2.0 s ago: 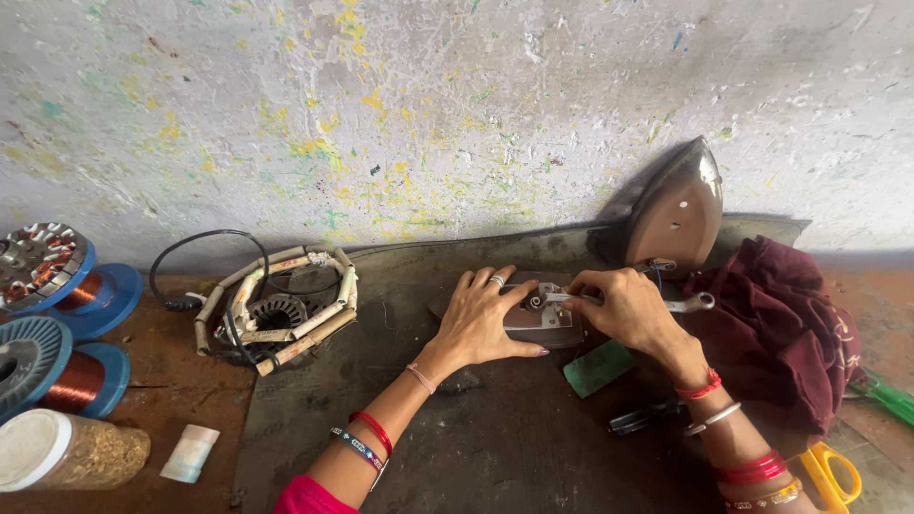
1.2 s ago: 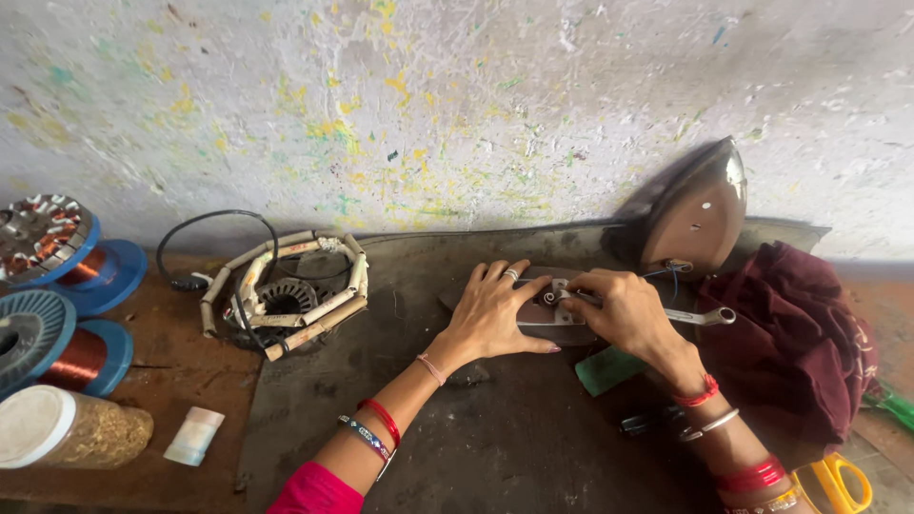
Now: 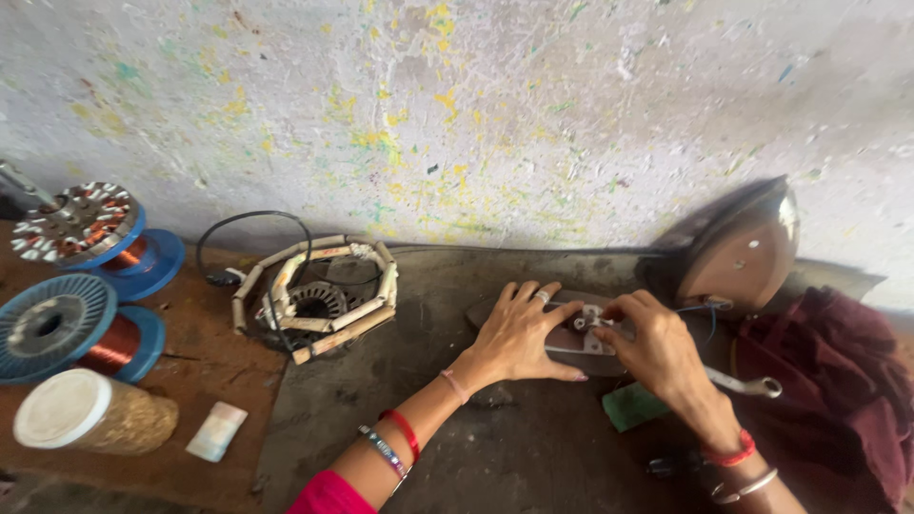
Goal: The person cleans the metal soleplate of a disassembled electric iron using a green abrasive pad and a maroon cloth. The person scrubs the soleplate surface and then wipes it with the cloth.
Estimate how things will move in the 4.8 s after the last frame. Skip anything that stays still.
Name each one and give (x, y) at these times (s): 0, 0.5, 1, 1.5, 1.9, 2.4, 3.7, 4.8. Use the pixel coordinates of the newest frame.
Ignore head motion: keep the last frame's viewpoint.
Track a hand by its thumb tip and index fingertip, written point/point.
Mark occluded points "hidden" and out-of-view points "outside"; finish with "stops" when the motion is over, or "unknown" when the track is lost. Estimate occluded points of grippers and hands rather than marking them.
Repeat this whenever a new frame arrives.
silver ring wrench: (683, 364) (679, 363) (675, 357) (687, 360) (689, 352) (683, 353) (655, 343) (664, 353)
right hand: (600, 331)/(609, 314) (595, 329)/(609, 321) (594, 327)/(607, 317) (596, 328)/(607, 314) (620, 312)/(628, 296) (608, 320)/(615, 308) (598, 327)/(610, 316) (617, 331)/(625, 314)

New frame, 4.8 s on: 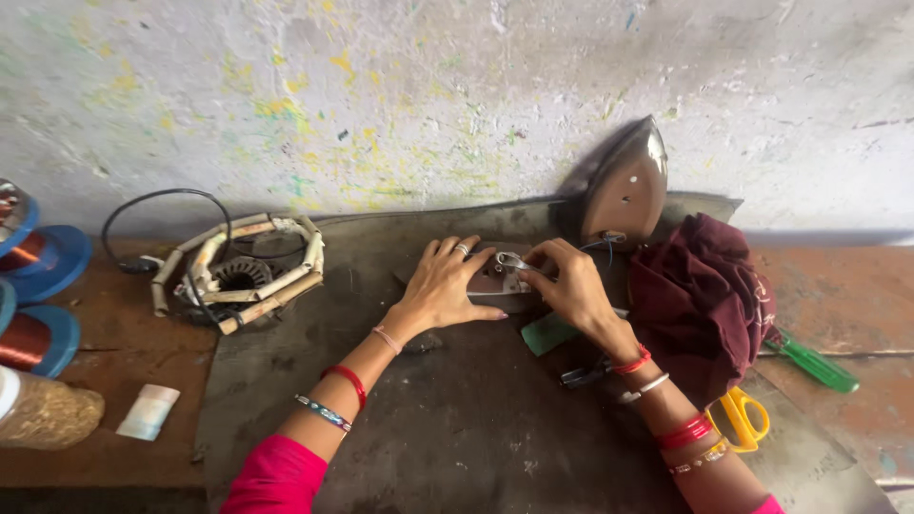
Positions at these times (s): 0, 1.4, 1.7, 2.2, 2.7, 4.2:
right hand: (525, 275)/(531, 259) (540, 262)/(542, 254) (539, 265)/(540, 257) (533, 269)/(535, 256) stops

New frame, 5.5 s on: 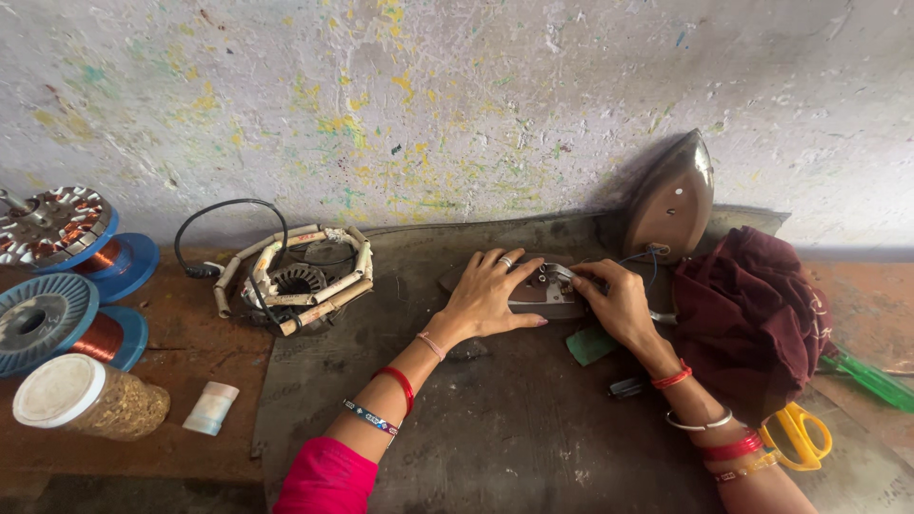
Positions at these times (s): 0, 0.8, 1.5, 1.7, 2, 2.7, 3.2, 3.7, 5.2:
left hand: (543, 325)/(540, 259) (543, 324)/(540, 259) (544, 323)/(539, 258) (544, 323)/(539, 258) (545, 323)/(540, 258) (545, 322)/(540, 258) (545, 323)/(540, 259) (530, 303)/(540, 252) (539, 325)/(537, 256)
right hand: (575, 278)/(575, 267) (576, 278)/(575, 264) (576, 278)/(576, 265) (577, 279)/(577, 266) (577, 278)/(577, 265) (577, 277)/(577, 265) (578, 275)/(574, 264) (405, 269)/(375, 309) (565, 273)/(571, 260)

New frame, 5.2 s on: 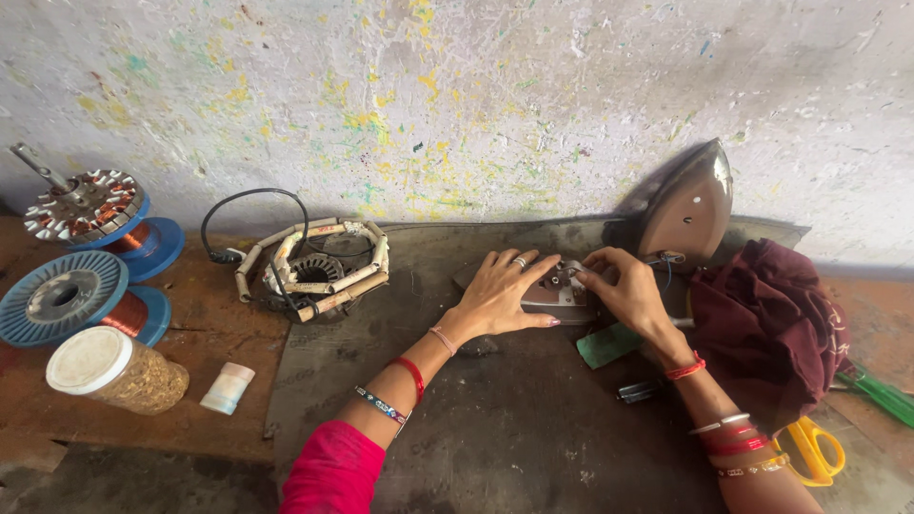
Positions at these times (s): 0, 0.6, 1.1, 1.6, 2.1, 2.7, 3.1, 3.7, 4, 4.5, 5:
silver ring wrench: (631, 300) (646, 290) (645, 289) (641, 268) (645, 277) stops

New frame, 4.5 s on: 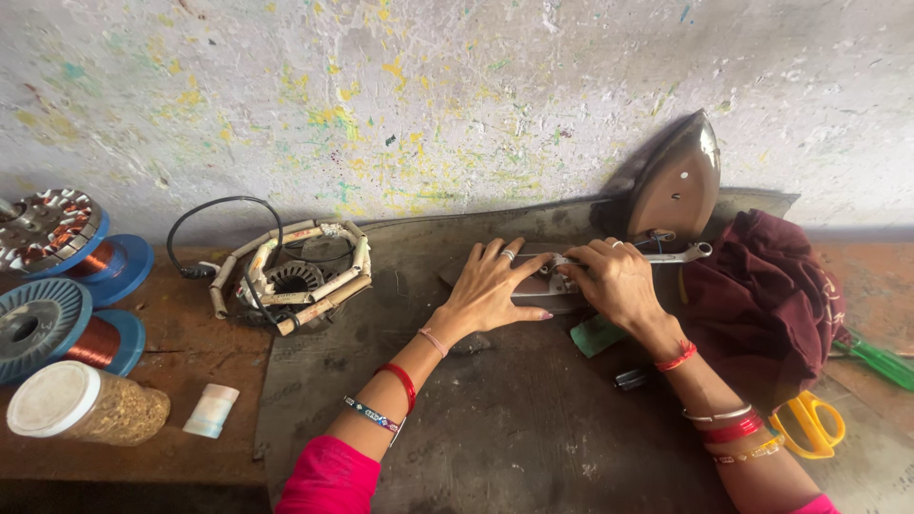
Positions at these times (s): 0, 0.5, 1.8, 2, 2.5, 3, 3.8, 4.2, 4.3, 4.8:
silver ring wrench: (634, 260) (634, 259) (611, 276) (590, 279) (590, 280) (582, 295) stops
left hand: (549, 319)/(549, 256) (548, 320)/(551, 256) (496, 252)/(498, 219) (503, 252)/(504, 218) (506, 260)/(510, 223) (512, 265)/(512, 231) (520, 310)/(520, 240) (525, 318)/(518, 242) (526, 318)/(518, 240) (533, 316)/(522, 244)
right hand: (563, 268)/(572, 255) (566, 266)/(574, 255) (546, 266)/(547, 258) (530, 271)/(531, 265) (529, 270)/(529, 265) (563, 299)/(546, 270) (638, 326)/(624, 299) (628, 323)/(605, 292) (621, 322)/(600, 289) (599, 306)/(597, 288)

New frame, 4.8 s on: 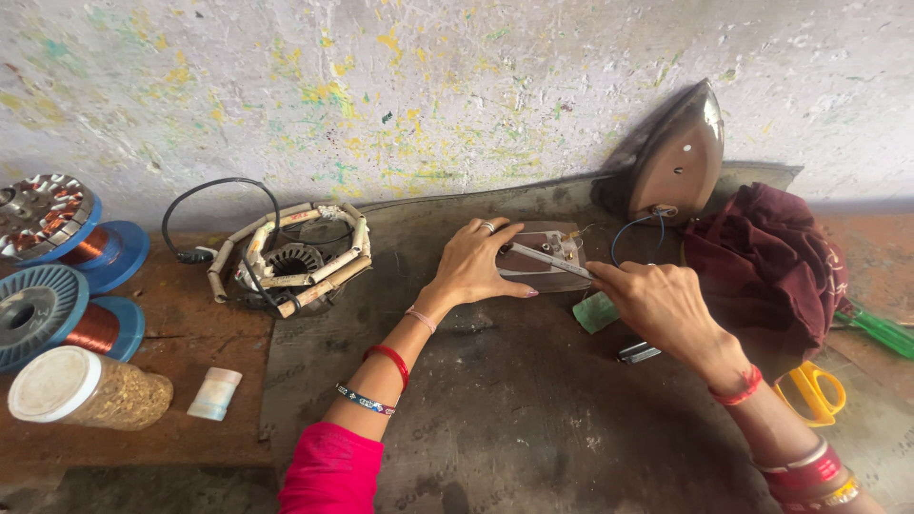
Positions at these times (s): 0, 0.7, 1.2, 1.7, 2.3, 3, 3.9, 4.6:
silver ring wrench: (580, 271) (577, 279) (571, 278) (594, 204) (617, 228) (606, 235) stops
metal iron soleplate: (526, 257) (524, 259) (523, 258) (530, 257) (527, 257) (525, 260) (467, 256) (464, 254)
left hand: (531, 296)/(518, 224) (529, 298)/(517, 215) (530, 298)/(520, 229) (531, 297)/(517, 214) (531, 300)/(516, 221) (532, 303)/(519, 216) (472, 295)/(463, 220) (493, 270)/(476, 211)
right hand: (597, 284)/(595, 265) (581, 285)/(597, 295) (561, 280)/(581, 283) (595, 216)/(602, 213) (619, 230)/(621, 224) (602, 252)/(582, 226) (586, 256)/(571, 238) (592, 314)/(591, 292)

